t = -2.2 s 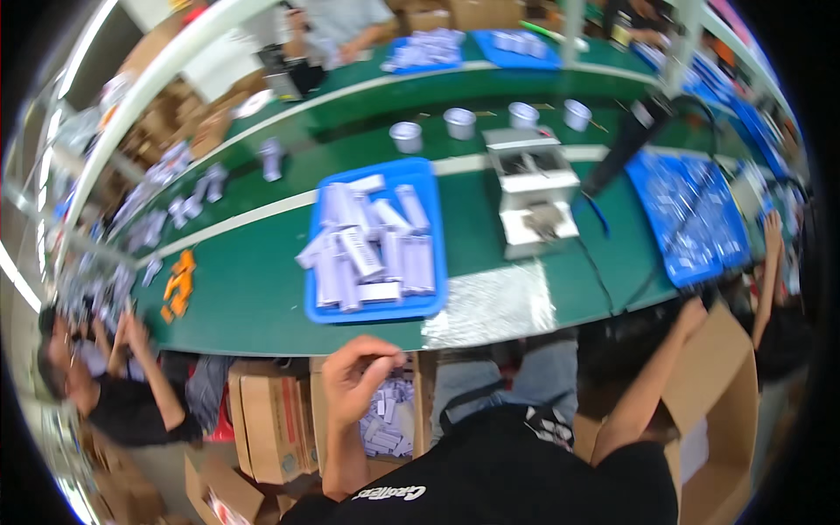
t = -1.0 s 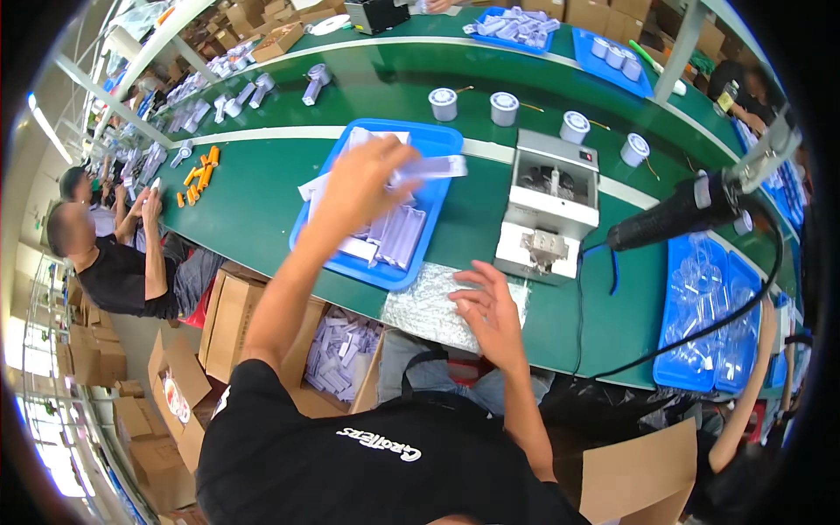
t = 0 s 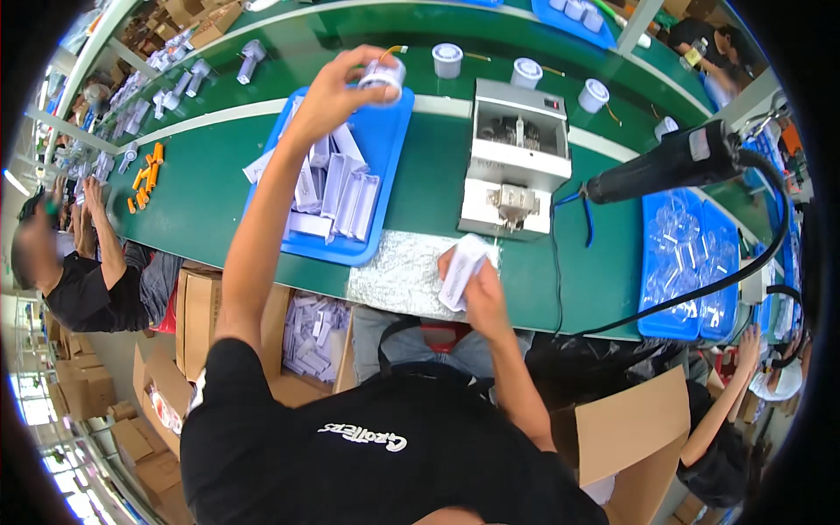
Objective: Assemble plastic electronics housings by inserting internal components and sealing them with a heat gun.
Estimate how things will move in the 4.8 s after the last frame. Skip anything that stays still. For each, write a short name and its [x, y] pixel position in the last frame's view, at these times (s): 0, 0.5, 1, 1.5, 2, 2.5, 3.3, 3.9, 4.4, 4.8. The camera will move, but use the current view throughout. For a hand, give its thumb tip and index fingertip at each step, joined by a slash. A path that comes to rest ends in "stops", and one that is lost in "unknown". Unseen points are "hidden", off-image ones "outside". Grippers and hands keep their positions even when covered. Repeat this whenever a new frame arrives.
lavender plastic fan handle housing: [463, 272] [550, 269] [528, 237] [497, 243] [474, 262] [471, 268] [473, 237] [482, 243] [457, 220] [473, 231]
round lavender fan head with wires: [382, 79] [447, 263] [457, 279] [449, 279] [437, 281] [438, 287] [450, 286] [461, 293] stops
black corded electric screwdriver: [667, 164] [667, 164] [667, 164] [667, 164] [667, 164] [667, 164] [667, 164] [667, 164] [641, 167] [596, 201]
left hand: [391, 103]/[390, 77] [466, 276]/[470, 263] [475, 268]/[478, 263] [465, 277]/[459, 243] [466, 291]/[461, 238] [466, 291]/[461, 237] [473, 281]/[462, 242] [472, 283]/[461, 239] [470, 285]/[458, 233] [464, 286]/[462, 236]
right hand: [454, 266]/[445, 261] [575, 260]/[533, 248] [536, 244]/[530, 213] [491, 256]/[501, 220] [479, 279]/[471, 239] [479, 279]/[468, 243] [476, 283]/[473, 263] [470, 317]/[474, 310] [654, 175]/[643, 130] [663, 177]/[644, 118]

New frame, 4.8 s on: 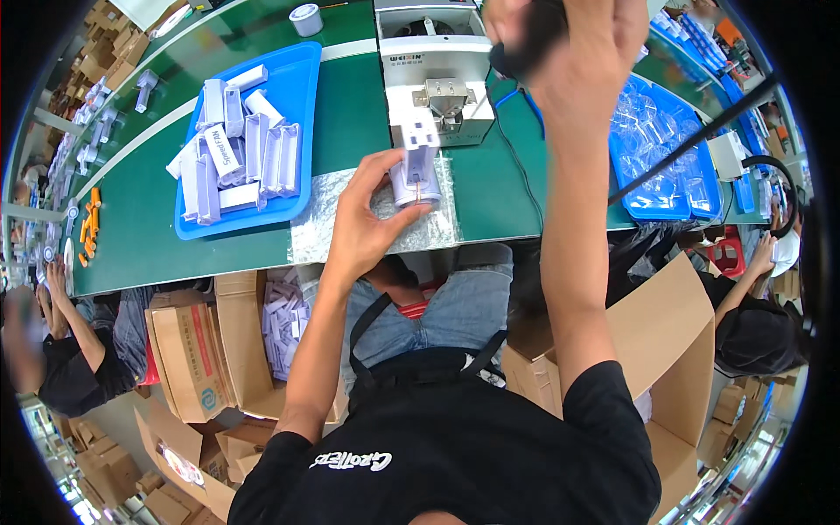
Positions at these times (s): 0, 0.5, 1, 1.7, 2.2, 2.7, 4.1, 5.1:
black corded electric screwdriver: [535, 33] [468, 25] [542, 64] [493, 73] [503, 19] [473, 36] [450, 78] [579, 43]

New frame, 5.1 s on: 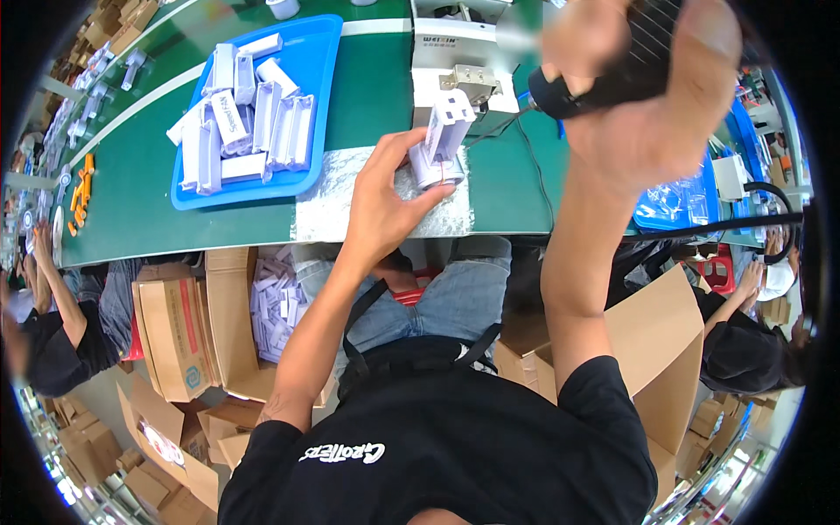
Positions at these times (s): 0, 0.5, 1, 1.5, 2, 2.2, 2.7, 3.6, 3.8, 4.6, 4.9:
lavender plastic fan handle housing: [448, 125] [444, 122] [440, 120] [363, 45] [202, 8] outside [201, 30] stops
round lavender fan head with wires: [436, 167] [432, 165] [428, 163] [362, 132] [203, 35] [220, 28] [184, 51] stops
black corded electric screwdriver: [630, 55] [532, 55] [509, 52] [708, 140] [674, 97] [586, 27] stops
round lavender fan head with wires: [282, 7] [282, 7] [282, 7] [282, 7] [282, 7] [282, 7] [131, 45] [390, 196] [377, 194] [386, 195] [373, 190]
lavender plastic fan handle housing: hidden hidden hidden [262, 121] [262, 121] [262, 121] [262, 121] [286, 82] [389, 108] [432, 155] [410, 169]

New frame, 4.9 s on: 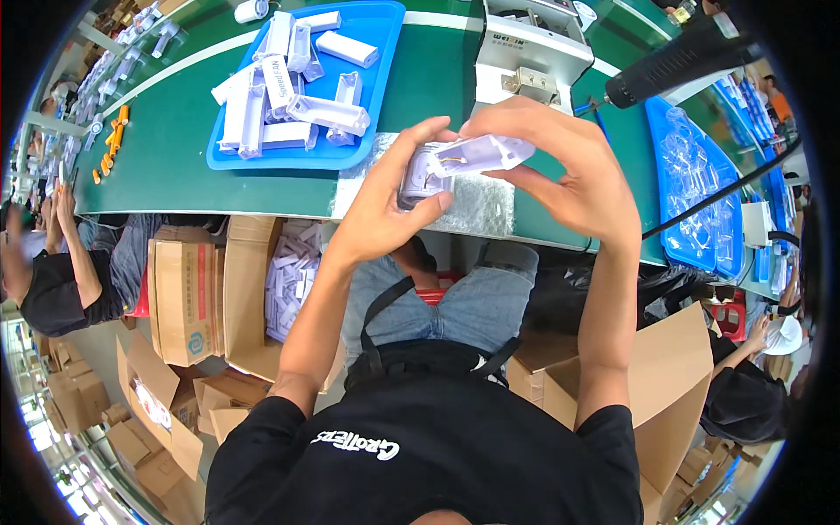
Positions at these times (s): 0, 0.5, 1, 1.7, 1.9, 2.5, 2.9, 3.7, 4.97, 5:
black corded electric screwdriver: [682, 59] [682, 59] [682, 59] [682, 59] [682, 59] hidden hidden [651, 57] [681, 77] [678, 84]
round lavender fan head with wires: [423, 177] [440, 179] [423, 180] [434, 184] [435, 178] [440, 176] [448, 179] [450, 189] [481, 154] [478, 155]
lavender plastic fan handle housing: [480, 155] [468, 142] [454, 160] [468, 161] [472, 146] [454, 132] [473, 135] [461, 152] [504, 117] [502, 118]
left hand: [452, 188]/[452, 134] [465, 189]/[453, 141] [454, 209]/[442, 143] [459, 214]/[452, 149] [463, 203]/[449, 144] [451, 189]/[433, 145] [451, 196]/[441, 143] [455, 209]/[444, 151] [495, 183]/[480, 125] [493, 183]/[479, 125]
right hand: [496, 172]/[475, 130] [449, 159]/[470, 116] [455, 179]/[458, 132] [463, 180]/[469, 132] [480, 170]/[503, 136] [464, 187]/[466, 150] [469, 187]/[471, 162] [662, 27]/[668, 13] unknown

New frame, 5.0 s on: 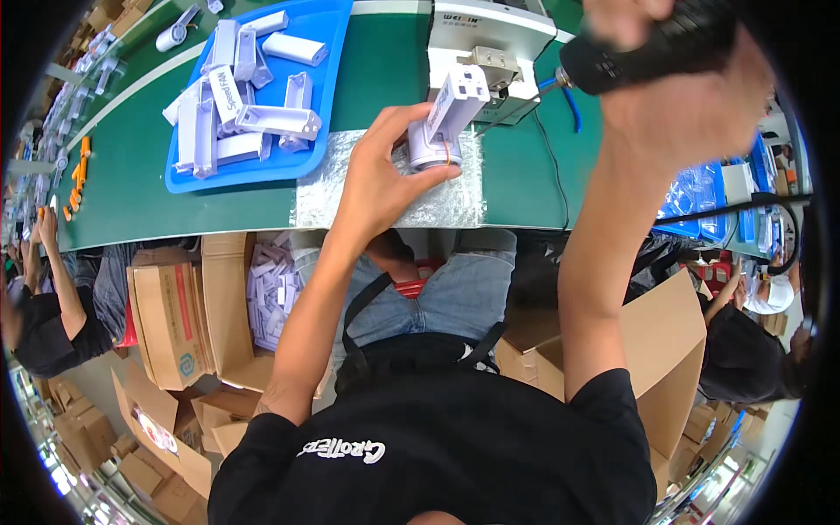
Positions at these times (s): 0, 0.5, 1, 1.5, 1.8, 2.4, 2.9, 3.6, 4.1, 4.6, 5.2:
black corded electric screwdriver: [650, 47] [585, 36] [553, 36] [559, 2] [569, 4] [565, 24] [529, 39] [557, 8] [665, 70] [584, 42] [611, 36]
round lavender fan head with wires: [433, 146] [431, 147] [425, 148] [426, 146] [420, 146] [428, 146] [428, 145] [451, 148] [447, 145] [452, 147] [457, 146]
lavender plastic fan handle housing: [457, 102] [459, 102] [450, 103] [441, 102] [438, 101] [451, 101] [445, 109] [465, 105] [462, 103] [471, 104] [481, 104]
left hand: [455, 171]/[433, 113] [452, 173]/[433, 113] [447, 174]/[428, 114] [446, 172]/[424, 112] [449, 172]/[428, 113] [451, 171]/[426, 111] [450, 172]/[427, 112] [469, 174]/[452, 118] [470, 174]/[450, 117] [476, 175]/[454, 116] [477, 172]/[457, 115]

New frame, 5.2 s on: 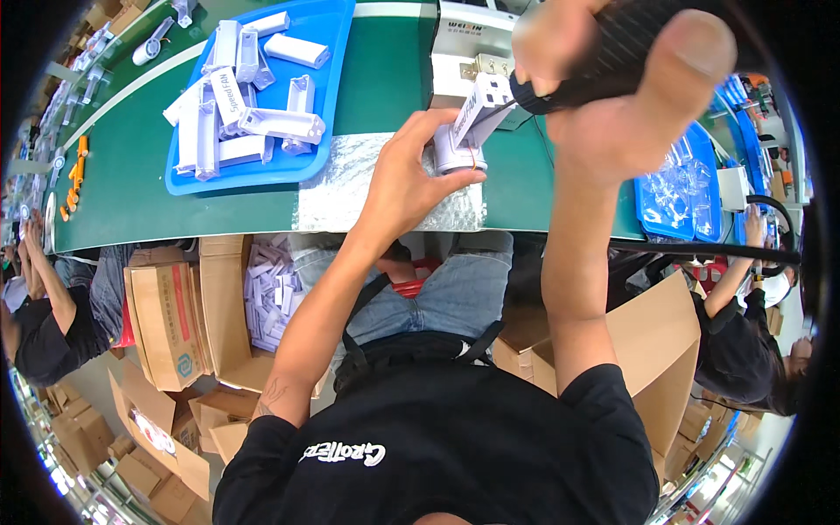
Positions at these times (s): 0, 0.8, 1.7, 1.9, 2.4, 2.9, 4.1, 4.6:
black corded electric screwdriver: [614, 50] [687, 97] [710, 175] [695, 137] [640, 0] stops
round lavender fan head with wires: [459, 151] outside hidden hidden [212, 11] stops
lavender plastic fan handle housing: [483, 110] outside hidden hidden outside stops
round lavender fan head with wires: hidden outside outside outside [316, 267] [393, 179] [427, 173] [416, 172]
lavender plastic fan handle housing: [282, 125] [282, 125] [282, 125] [282, 125] [282, 125] [533, 118] [503, 179] [472, 143]
left hand: [479, 178]/[460, 121] outside outside outside [302, 316]/[313, 250] [410, 215]/[407, 181] [460, 187]/[461, 156] [449, 188]/[444, 139]

